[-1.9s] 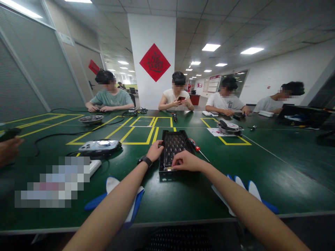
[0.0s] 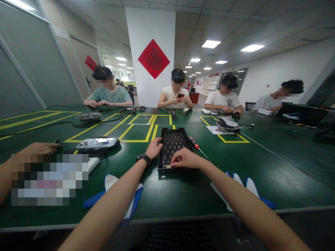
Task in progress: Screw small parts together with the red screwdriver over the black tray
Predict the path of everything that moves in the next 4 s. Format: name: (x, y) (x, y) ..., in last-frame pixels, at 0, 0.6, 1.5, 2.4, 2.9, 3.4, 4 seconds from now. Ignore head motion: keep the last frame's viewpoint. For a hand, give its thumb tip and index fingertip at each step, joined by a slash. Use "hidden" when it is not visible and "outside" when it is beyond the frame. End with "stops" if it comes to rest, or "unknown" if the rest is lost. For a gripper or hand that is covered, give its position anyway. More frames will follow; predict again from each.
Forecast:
right hand: (173, 167)/(172, 165) (173, 167)/(172, 165) (174, 167)/(172, 166) (174, 167)/(172, 165) (174, 167)/(172, 166) (174, 167)/(173, 166) (175, 147)/(172, 150)

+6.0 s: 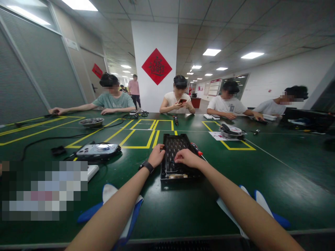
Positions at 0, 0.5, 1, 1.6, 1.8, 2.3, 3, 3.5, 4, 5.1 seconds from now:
right hand: (176, 161)/(176, 161) (177, 167)/(175, 166) (180, 167)/(176, 166) (179, 164)/(178, 164) (170, 164)/(169, 162) (168, 172)/(166, 170) (170, 173)/(169, 175) (171, 172)/(169, 173) (173, 162)/(171, 163) (179, 177)/(178, 175)

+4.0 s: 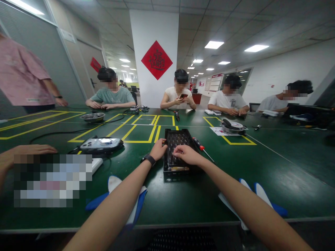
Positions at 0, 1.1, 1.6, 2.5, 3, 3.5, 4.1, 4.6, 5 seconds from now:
right hand: (175, 155)/(174, 156) (182, 169)/(181, 167) (180, 170)/(179, 168) (180, 170)/(180, 168) (180, 170)/(179, 168) (180, 170)/(180, 168) (179, 170)/(179, 168) (178, 155)/(179, 161) (181, 158)/(181, 157)

